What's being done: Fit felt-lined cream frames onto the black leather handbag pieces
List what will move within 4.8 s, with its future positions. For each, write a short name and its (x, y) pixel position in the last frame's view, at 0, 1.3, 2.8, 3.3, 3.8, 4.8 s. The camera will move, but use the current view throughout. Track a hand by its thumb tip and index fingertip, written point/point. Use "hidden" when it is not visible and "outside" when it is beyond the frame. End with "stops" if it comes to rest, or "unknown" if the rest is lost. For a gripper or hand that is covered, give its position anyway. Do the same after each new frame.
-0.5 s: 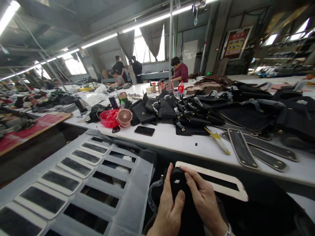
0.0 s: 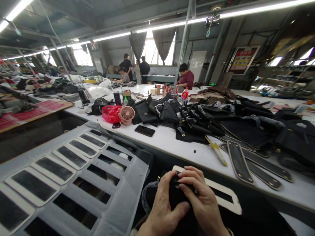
black leather handbag: (178, 203) (182, 205) (162, 200) (142, 200) (145, 207) (157, 201)
left hand: (184, 205)/(175, 174) (180, 189)/(178, 174) (156, 172)/(159, 167) (104, 199)/(107, 179) (137, 215)/(134, 190) (150, 200)/(149, 190)
right hand: (182, 183)/(179, 184) (181, 178)/(178, 176) unknown

